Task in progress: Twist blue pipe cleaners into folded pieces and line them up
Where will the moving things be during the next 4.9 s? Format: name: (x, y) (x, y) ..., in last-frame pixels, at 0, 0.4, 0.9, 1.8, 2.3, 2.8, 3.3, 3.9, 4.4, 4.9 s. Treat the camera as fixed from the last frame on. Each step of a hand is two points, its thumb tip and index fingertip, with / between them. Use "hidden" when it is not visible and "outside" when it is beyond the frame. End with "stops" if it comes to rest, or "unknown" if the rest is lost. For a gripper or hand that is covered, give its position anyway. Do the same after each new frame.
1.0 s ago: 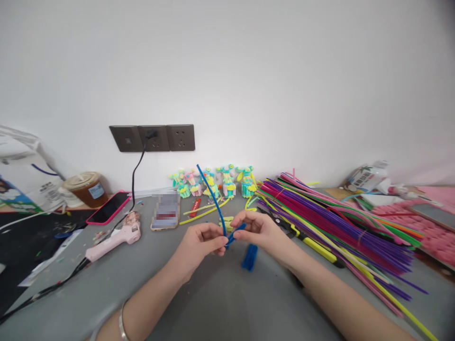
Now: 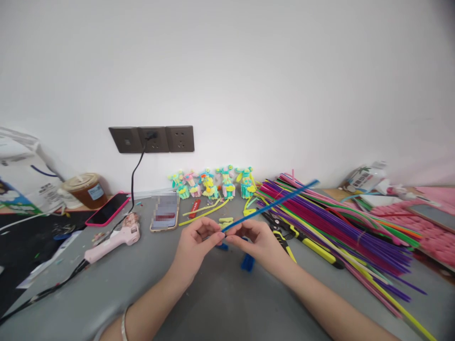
blue pipe cleaner: (238, 222) (240, 229) (240, 239) (244, 232) (232, 236) (233, 235) (233, 235) (236, 246) (235, 253) (234, 247)
left hand: (224, 232)/(218, 231) (227, 235)/(217, 234) (220, 226)/(210, 230) (216, 220)/(223, 231) (233, 248)/(230, 257) (233, 245)/(231, 250) (232, 240)/(229, 247) (235, 253)/(236, 261) (241, 267)/(226, 249) (236, 246)/(232, 245)
right hand: (224, 236)/(227, 239) (230, 231)/(229, 231) (229, 238)/(232, 243) (231, 239)/(234, 241) (230, 236)/(231, 235) (228, 236)/(231, 233) (229, 235)/(229, 234) (235, 245)/(233, 245) (235, 264)/(230, 253) (233, 247)/(230, 243)

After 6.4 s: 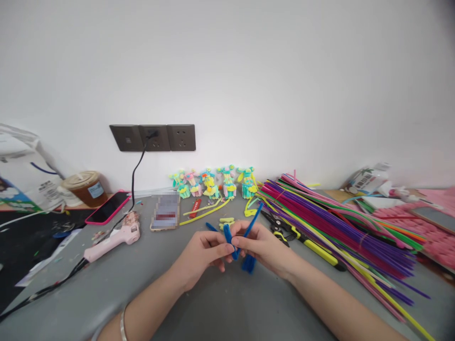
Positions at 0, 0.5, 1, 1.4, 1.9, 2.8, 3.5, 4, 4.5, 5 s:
blue pipe cleaner: (233, 246) (246, 250) (246, 251) (249, 250) (223, 234) (232, 231) (235, 233) (234, 229) (228, 227) (230, 233)
left hand: (237, 246)/(230, 255) (237, 247)/(230, 230) (234, 248)/(227, 248) (239, 261)/(240, 260) (222, 248)/(231, 251) (228, 232)/(233, 252) (234, 238)/(234, 249) (237, 240)/(231, 246) (219, 221)/(214, 223) (228, 231)/(223, 234)
right hand: (229, 239)/(231, 238) (232, 229)/(232, 227) (235, 219)/(237, 227) (235, 217)/(238, 226) (230, 235)/(227, 228) (235, 222)/(237, 231) (234, 228)/(230, 228) (236, 217)/(232, 221) (236, 220)/(235, 218) (230, 231)/(229, 232)

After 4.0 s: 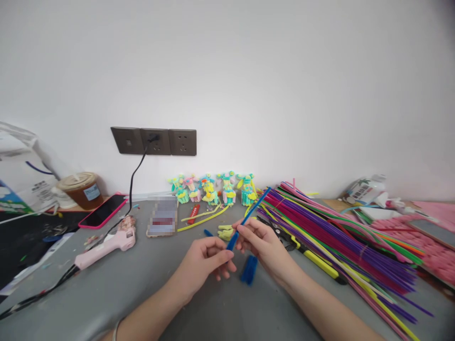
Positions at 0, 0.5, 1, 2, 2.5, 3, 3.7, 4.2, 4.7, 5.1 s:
blue pipe cleaner: (235, 238) (227, 236) (230, 243) (234, 237) (233, 239) (234, 240) (233, 240) (231, 248) (232, 249) (235, 235)
left hand: (238, 250)/(230, 256) (219, 230)/(213, 231) (228, 240)/(223, 243) (237, 253)/(234, 253) (235, 250)/(233, 254) (234, 248)/(232, 251) (233, 250)/(227, 255) (231, 241)/(240, 256) (236, 253)/(240, 263) (225, 245)/(227, 238)
right hand: (237, 225)/(232, 229) (236, 229)/(235, 226) (230, 240)/(229, 241) (227, 243)/(239, 243) (232, 235)/(237, 238) (234, 232)/(234, 237) (236, 232)/(236, 234) (233, 241)/(235, 237) (233, 245)/(236, 239) (240, 229)/(244, 226)

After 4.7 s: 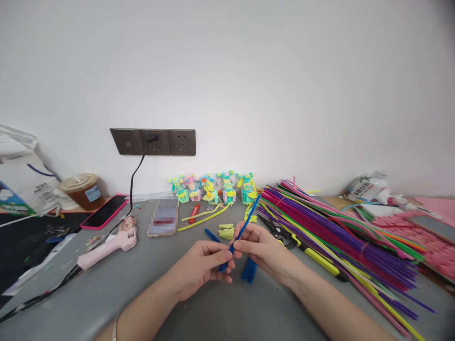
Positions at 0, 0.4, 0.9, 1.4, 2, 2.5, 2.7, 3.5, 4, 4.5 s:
blue pipe cleaner: (232, 248) (235, 234) (235, 234) (233, 241) (230, 248) (228, 252) (226, 249) (231, 240) (229, 261) (230, 258)
left hand: (236, 252)/(240, 261) (226, 244)/(227, 237) (220, 241)/(224, 243) (227, 250)/(227, 248) (236, 251)/(233, 269) (230, 240)/(226, 257) (225, 234)/(221, 252) (224, 236)/(217, 242) (233, 261)/(229, 271) (236, 260)/(235, 270)
right hand: (232, 244)/(236, 238) (239, 228)/(244, 225) (240, 229)/(245, 227) (233, 235)/(243, 233) (230, 243)/(233, 245) (234, 252)/(229, 255) (233, 253)/(228, 258) (236, 240)/(233, 240) (230, 256)/(230, 259) (227, 251)/(229, 252)

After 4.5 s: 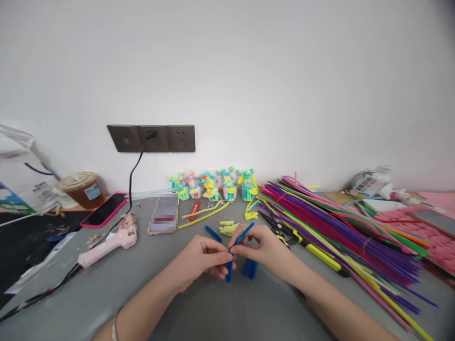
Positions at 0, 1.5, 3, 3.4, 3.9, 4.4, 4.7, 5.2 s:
blue pipe cleaner: (230, 255) (228, 249) (226, 237) (227, 234) (228, 241) (227, 242) (224, 239) (224, 245)
left hand: (237, 257)/(236, 267) (229, 240)/(222, 246) (226, 242)/(225, 233) (225, 238)/(221, 233) (226, 242)/(225, 239) (231, 251)/(230, 252) (229, 245)/(226, 249) (232, 255)/(219, 258)
right hand: (228, 248)/(230, 249) (232, 244)/(227, 246) (233, 233)/(234, 240) (235, 232)/(233, 233) (229, 246)/(227, 237) (234, 237)/(236, 238) (238, 234)/(240, 235) (235, 233)/(237, 236)

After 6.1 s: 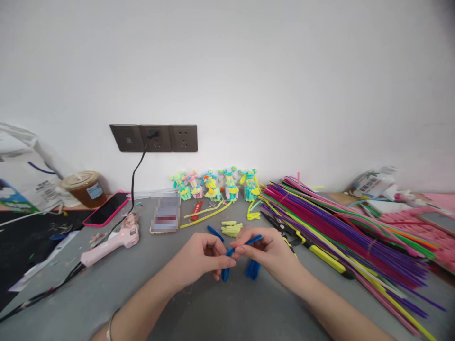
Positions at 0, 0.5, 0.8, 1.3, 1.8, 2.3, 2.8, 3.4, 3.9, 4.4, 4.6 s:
blue pipe cleaner: (230, 253) (233, 249) (235, 242) (234, 236) (233, 235) (235, 241) (232, 249) (234, 250) (237, 255) (238, 257) (235, 251)
left hand: (240, 263)/(224, 264) (236, 246)/(234, 256) (235, 245)/(242, 259) (231, 235)/(232, 257) (228, 232)/(227, 254) (236, 242)/(236, 254) (238, 243)/(232, 251) (243, 248)/(231, 255) (244, 258)/(235, 263) (245, 259)/(243, 270) (242, 251)/(240, 256)
right hand: (234, 247)/(233, 249) (235, 243)/(236, 244) (239, 236)/(239, 238) (239, 231)/(241, 234) (237, 234)/(237, 232) (234, 242)/(239, 244) (233, 239)/(238, 242) (233, 239)/(240, 243) (237, 250)/(238, 252) (237, 250)/(240, 255) (234, 242)/(239, 248)

